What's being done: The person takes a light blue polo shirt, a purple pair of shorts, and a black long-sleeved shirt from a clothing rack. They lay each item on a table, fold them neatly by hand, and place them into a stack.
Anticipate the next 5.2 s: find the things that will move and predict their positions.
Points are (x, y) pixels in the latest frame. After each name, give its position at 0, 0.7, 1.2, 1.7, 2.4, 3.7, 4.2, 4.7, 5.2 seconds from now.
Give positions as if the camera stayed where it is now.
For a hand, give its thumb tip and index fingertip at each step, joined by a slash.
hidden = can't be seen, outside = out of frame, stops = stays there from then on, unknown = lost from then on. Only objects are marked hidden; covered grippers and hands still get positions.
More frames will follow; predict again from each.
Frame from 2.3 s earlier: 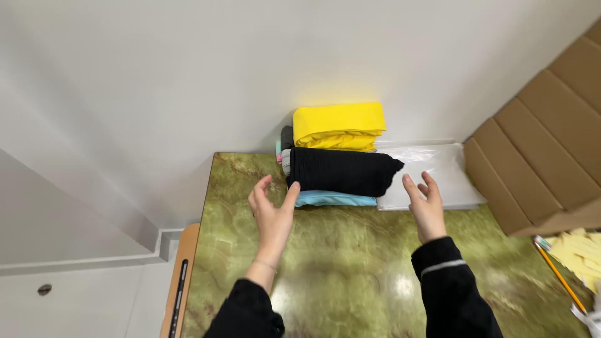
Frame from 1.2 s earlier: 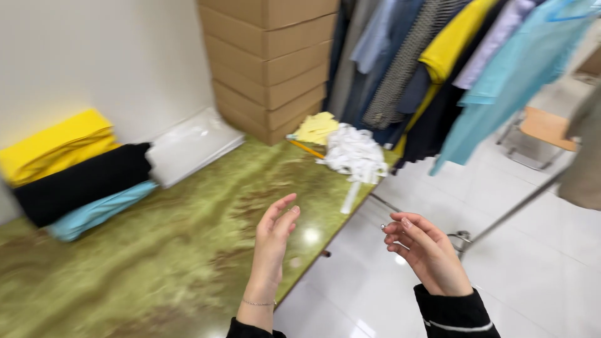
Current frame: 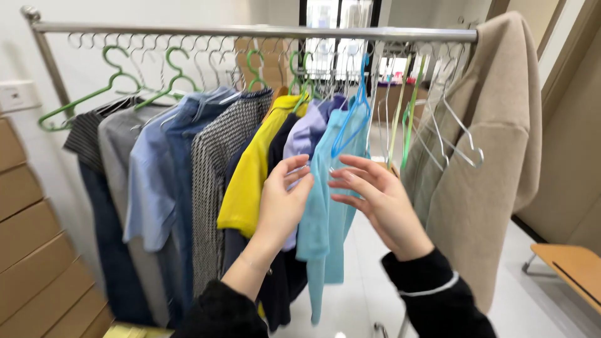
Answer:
light blue polo shirt: (331, 207) (323, 186) (357, 185) (334, 211) (310, 216) (313, 276) outside outside outside
silver wire hanger: hidden (342, 104) (356, 143) (381, 117) (320, 119) (335, 109) hidden hidden hidden
left hand: (312, 177)/(307, 158) (340, 105)/(329, 111) (379, 177)/(359, 184) (345, 155)/(335, 171) (332, 170)/(327, 176) (323, 204)/(317, 219) outside outside outside
right hand: (345, 175)/(341, 159) (334, 93)/(346, 87) (344, 106)/(341, 110) (348, 101)/(348, 106) (327, 74)/(331, 87) (352, 93)/(354, 81) outside outside outside

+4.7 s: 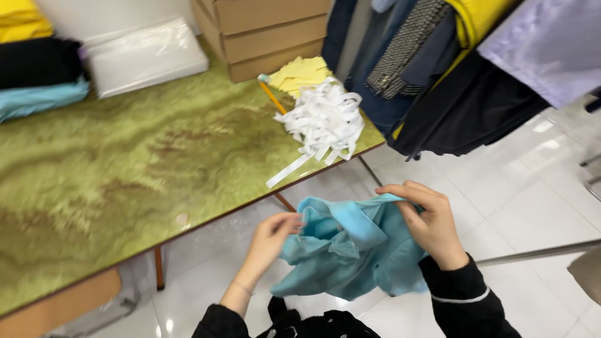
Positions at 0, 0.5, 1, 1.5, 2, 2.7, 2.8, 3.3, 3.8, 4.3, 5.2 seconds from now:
light blue polo shirt: (349, 249) (367, 288) (323, 287) (209, 274) (87, 184) (137, 157) (138, 156) (141, 175) (152, 184) (149, 181) (130, 173)
left hand: (294, 219)/(301, 214) (315, 308)/(307, 280) outside outside outside (28, 155)/(30, 162) (33, 153)/(30, 165) outside (6, 225)/(2, 236) outside (45, 173)/(48, 166)
right hand: (389, 195)/(377, 191) (421, 249)/(406, 257) (398, 215)/(392, 212) (338, 198)/(324, 190) (268, 63)/(268, 63) (192, 94)/(204, 95) (194, 97)/(209, 101) (258, 119)/(259, 118) (248, 142)/(259, 141) (261, 124)/(274, 131) (174, 150)/(171, 133)

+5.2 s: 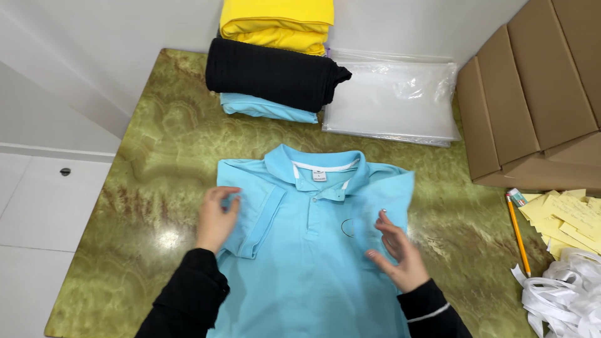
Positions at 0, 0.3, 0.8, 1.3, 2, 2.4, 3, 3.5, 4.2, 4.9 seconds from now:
light blue polo shirt: (312, 253) (313, 254) (317, 240) (312, 265) (307, 274) (307, 286) (304, 302) (303, 312) (298, 320) (301, 327)
left hand: (236, 199)/(241, 191) (224, 182)/(217, 183) (237, 161)/(231, 156) (198, 221)/(212, 223) (229, 220)/(232, 205) (227, 259)/(218, 246) (213, 262)/(217, 259) (219, 290)/(216, 258) (208, 295)/(207, 285) outside/(196, 324)
right hand: (369, 254)/(374, 229) (418, 199)/(429, 187) (409, 177)/(416, 169) (425, 248)/(418, 243) (414, 229)/(402, 227) (392, 264)/(397, 258) (412, 263)/(408, 271) (391, 292)/(391, 258) (396, 304)/(406, 293) outside/(404, 320)

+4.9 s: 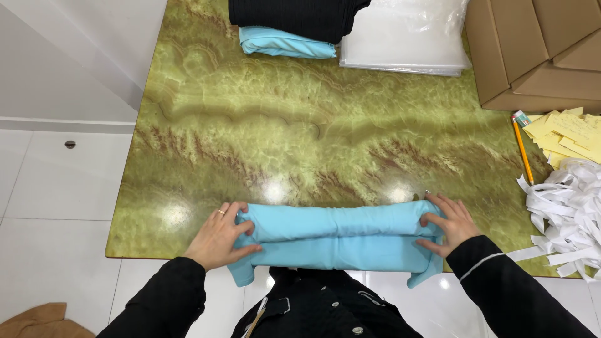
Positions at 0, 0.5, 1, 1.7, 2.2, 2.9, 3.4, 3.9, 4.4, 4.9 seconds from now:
light blue polo shirt: (336, 235) (330, 227) (331, 234) (329, 217) (332, 222) (342, 222) (346, 220) (399, 210) (408, 205) (350, 172)
left hand: (257, 248)/(244, 234) (248, 206)/(242, 193) (239, 244)/(228, 230) (234, 215)/(266, 199) (255, 216)/(252, 191) (262, 255)/(248, 210) (312, 218)/(298, 219) (421, 224)/(432, 213) (362, 201)/(406, 201) (316, 183)/(299, 159)
right hand: (417, 243)/(425, 226) (417, 203)/(421, 188) (416, 234)/(420, 222) (421, 213)/(407, 192) (408, 224)/(413, 191) (409, 242)/(416, 214) (351, 220)/(340, 216) (365, 230)/(360, 229) (488, 216)/(476, 227) (387, 157)/(393, 162)

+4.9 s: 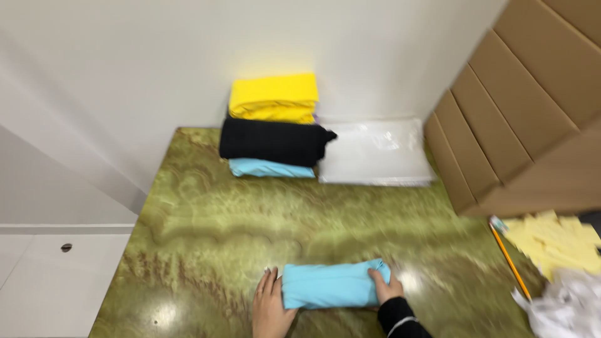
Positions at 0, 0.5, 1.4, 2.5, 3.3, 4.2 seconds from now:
light blue polo shirt: (335, 284) (283, 120) (272, 110) (272, 110) hidden hidden
left hand: (300, 300)/(282, 272) (248, 113)/(224, 108) (262, 189)/(250, 180) outside outside unknown
right hand: (370, 269)/(378, 270) (313, 97)/(335, 98) (377, 181)/(382, 167) outside unknown

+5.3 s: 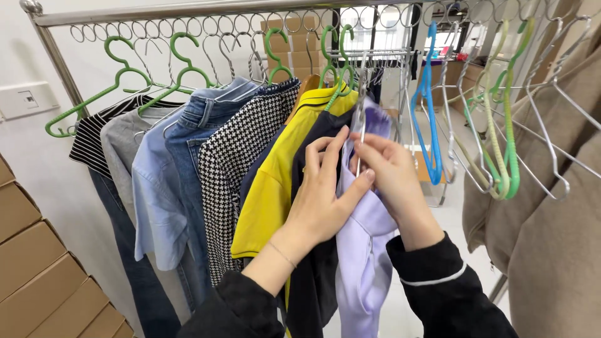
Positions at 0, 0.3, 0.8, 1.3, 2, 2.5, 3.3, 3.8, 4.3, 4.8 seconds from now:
purple shorts: (364, 239) (366, 268) (378, 254) (370, 281) (329, 244) (352, 222) (332, 263) outside outside outside
silver wire hanger: (361, 136) (363, 170) (368, 203) (387, 204) (364, 192) (370, 126) (380, 123) (355, 134) (355, 134) hidden
left hand: (369, 178)/(345, 131) (379, 224)/(354, 216) outside (373, 251)/(349, 265) (325, 186)/(306, 205) (350, 162)/(333, 182) (332, 205)/(311, 223) outside outside outside
right hand: (356, 144)/(347, 136) (361, 178)/(352, 172) (365, 182)/(373, 191) (355, 167)/(361, 182) (360, 169)/(345, 159) (375, 75)/(374, 67) (377, 104)/(381, 101) outside outside outside

